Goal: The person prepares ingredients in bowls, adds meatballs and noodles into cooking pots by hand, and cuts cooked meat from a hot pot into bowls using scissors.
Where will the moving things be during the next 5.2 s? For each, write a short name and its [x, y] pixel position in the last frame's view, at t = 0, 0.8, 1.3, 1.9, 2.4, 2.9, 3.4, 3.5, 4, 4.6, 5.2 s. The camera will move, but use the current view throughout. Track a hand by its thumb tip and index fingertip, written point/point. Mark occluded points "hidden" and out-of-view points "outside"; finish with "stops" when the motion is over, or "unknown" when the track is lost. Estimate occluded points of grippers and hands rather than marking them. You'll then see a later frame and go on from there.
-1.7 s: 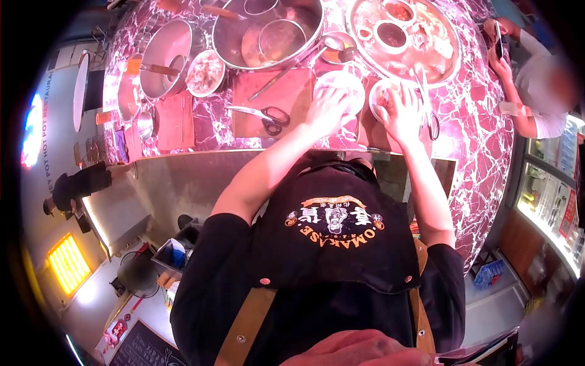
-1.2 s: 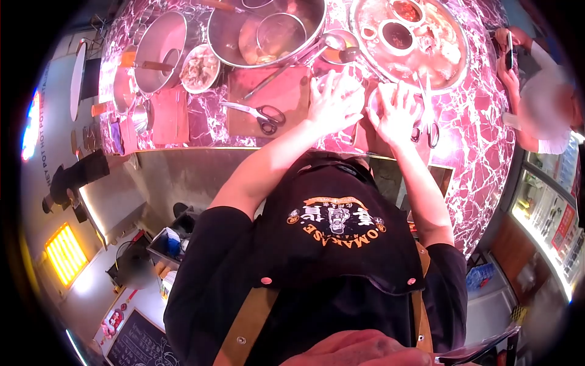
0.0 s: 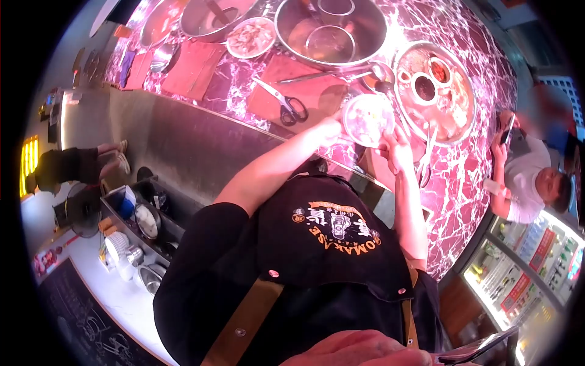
round lidded takeaway container: [368, 119] [185, 98] [106, 101] [110, 58] stops
round lidded takeaway container: [367, 126] [200, 102] [116, 101] [118, 59] stops
white printed plastic bag: hidden hidden hidden hidden hidden hidden hidden [111, 193] [100, 170] [81, 105] [85, 95]
left hand: [353, 124]/[356, 111] [180, 112]/[181, 91] [109, 108]/[109, 103] [115, 65]/[115, 61] [107, 149]/[107, 149] [103, 200]/[100, 203] [103, 200]/[100, 203] [103, 200]/[100, 203] [100, 186]/[98, 191] [81, 104]/[83, 101] [84, 91]/[87, 89]
right hand: [388, 134]/[390, 125] [202, 96]/[213, 90] [110, 93]/[116, 91] [111, 54]/[118, 53] [105, 110]/[107, 111] [108, 189]/[110, 188] [111, 189]/[111, 187] [109, 190]/[110, 187] [99, 162]/[101, 162] [80, 99]/[78, 93] [85, 92]/[87, 88]

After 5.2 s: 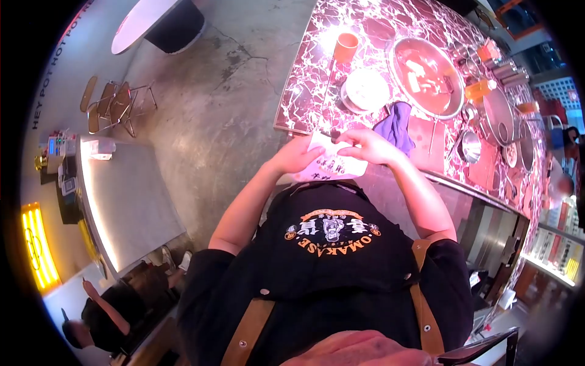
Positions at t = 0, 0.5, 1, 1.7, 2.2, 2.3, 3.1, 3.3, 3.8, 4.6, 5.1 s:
white printed plastic bag: [329, 161] [348, 150] [376, 168] [378, 172] [367, 158] [364, 154] [356, 169] [340, 148] [330, 130] [313, 113] [317, 108]
left hand: [322, 151]/[327, 147] [345, 156]/[341, 156] [371, 168]/[368, 170] [360, 156]/[365, 156] [356, 167]/[355, 141] [360, 155]/[361, 131] [342, 165]/[351, 160] [309, 141]/[309, 141] [305, 125]/[313, 117] [278, 113]/[279, 98] [293, 108]/[295, 89]
right hand: [343, 155]/[339, 146] [343, 162]/[355, 161] [366, 177]/[372, 177] [383, 173]/[384, 175] [388, 145]/[388, 135] [382, 144]/[381, 135] [368, 159]/[364, 152] [372, 146]/[365, 141] [356, 141]/[355, 127] [371, 108]/[366, 107] [376, 100]/[371, 98]

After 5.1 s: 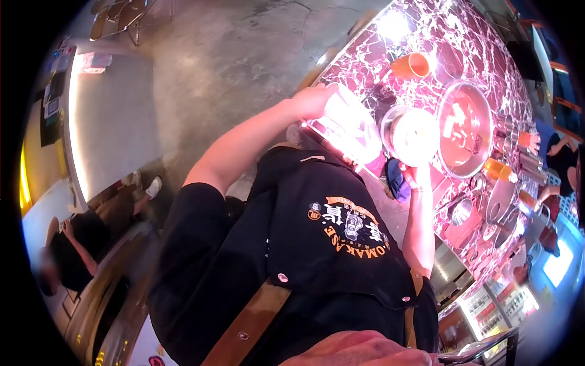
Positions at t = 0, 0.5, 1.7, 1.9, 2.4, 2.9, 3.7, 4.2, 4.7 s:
round lidded takeaway container: [415, 135] [395, 138] [397, 136] [397, 135] [397, 135] hidden hidden hidden hidden
round lidded takeaway container: [399, 131] [380, 136] hidden hidden hidden hidden hidden hidden hidden
white printed plastic bag: [349, 124] [363, 134] [388, 133] [395, 136] [415, 145] [427, 144] [540, 86] [520, 75] [519, 81]
left hand: [324, 110]/[336, 88] [362, 135]/[376, 112] [381, 125]/[373, 107] [373, 116]/[367, 108] [407, 126]/[414, 110] [414, 85]/[417, 70] [379, 73]/[370, 60] stops
right hand: [411, 150]/[407, 141] [390, 147]/[384, 139] [388, 135]/[392, 134] [425, 153]/[425, 150] [426, 153]/[440, 138] [451, 136]/[459, 122] [561, 89]/[560, 84] [538, 77]/[537, 76] [534, 87]/[539, 93]

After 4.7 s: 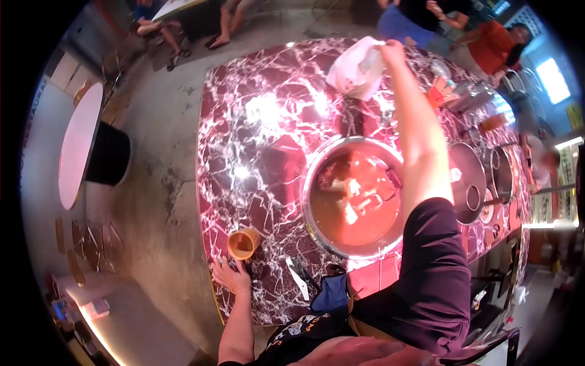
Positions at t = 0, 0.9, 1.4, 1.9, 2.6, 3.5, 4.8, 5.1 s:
white printed plastic bag: [357, 70] [489, 54] stops
rectangular plastic meatball tray: hidden hidden hidden hidden [445, 346] [466, 311] [477, 275] [475, 282]
wooden-handled strainer basket: [473, 198] [473, 198] [473, 198] [473, 198] [473, 198] [473, 198] [448, 164] [451, 166]
left hand: [237, 261]/[223, 258] [195, 273]/[183, 265] outside [357, 320]/[352, 320] [448, 261]/[447, 252] [469, 304]/[466, 299] [458, 294]/[450, 295] [454, 303]/[447, 301]
right hand: [376, 46]/[389, 41] [377, 346]/[376, 346] [411, 318]/[411, 318] [434, 305]/[432, 309] [424, 347]/[423, 347] [451, 321]/[450, 320] [465, 149]/[463, 147] [472, 154]/[471, 146]

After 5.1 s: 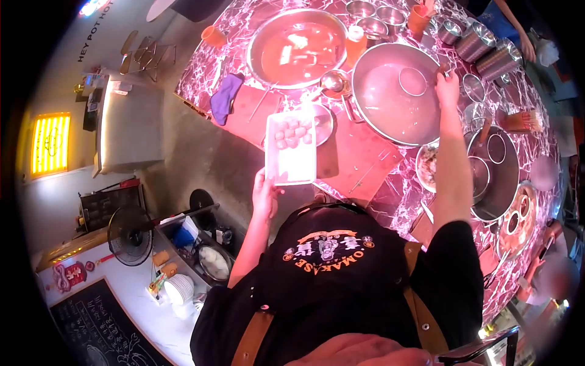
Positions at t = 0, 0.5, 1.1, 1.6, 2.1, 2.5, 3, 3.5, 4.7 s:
rectangular plastic meatball tray: [291, 148] [339, 131] [435, 170] [414, 155] [379, 138] [371, 140] [374, 131] [347, 128] [248, 239]
long steel ladle: [460, 216] [460, 216] [474, 220] [506, 239] [420, 173] [421, 141] [420, 149] [448, 98] hidden
left hand: [271, 175]/[270, 168] [294, 136]/[298, 131] [380, 160]/[380, 158] [369, 152]/[369, 144] [358, 149]/[355, 132] [351, 156]/[346, 135] [354, 143]/[350, 134] [327, 147]/[324, 136] [265, 248]/[265, 243]
right hand: [439, 74]/[445, 70] [451, 213]/[454, 212] [467, 218]/[465, 217] [483, 252]/[488, 246] [466, 174]/[452, 172] [452, 142]/[442, 144] [440, 155]/[431, 157] [458, 94]/[451, 95] [429, 93]/[433, 86]

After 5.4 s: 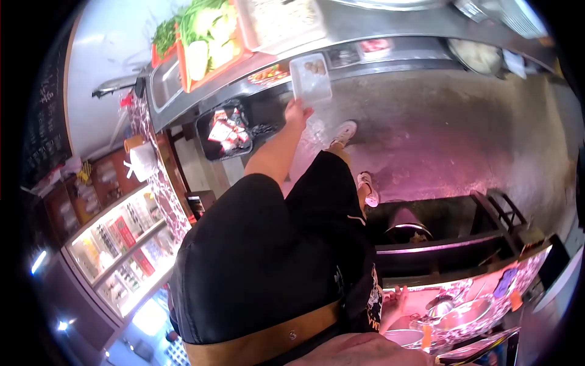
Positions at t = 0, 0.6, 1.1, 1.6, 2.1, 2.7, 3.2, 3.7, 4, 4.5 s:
orange instant noodle packet: [269, 75] [302, 90] [341, 110] [410, 343] [383, 341] [393, 351] [390, 355] [393, 350] [395, 350] [400, 351]
black-handled kitchen scissors: [322, 289] [322, 289] [322, 289] [322, 289] [322, 289] [322, 289] [324, 288] [322, 281] [322, 280] [375, 314]
left hand: [301, 99]/[300, 96] [272, 76]/[277, 74] [329, 115]/[331, 113] [408, 324]/[407, 322] [392, 330]/[390, 325] [398, 342]/[398, 343] [406, 343]/[406, 343] stops
right hand: [405, 294]/[405, 287] [398, 255]/[398, 251] [396, 251]/[397, 246] [401, 331]/[401, 326] [389, 334]/[390, 332] [391, 341]/[389, 340] [318, 307]/[317, 308] [317, 298]/[317, 295] [323, 304]/[326, 302] [365, 334]/[367, 342]

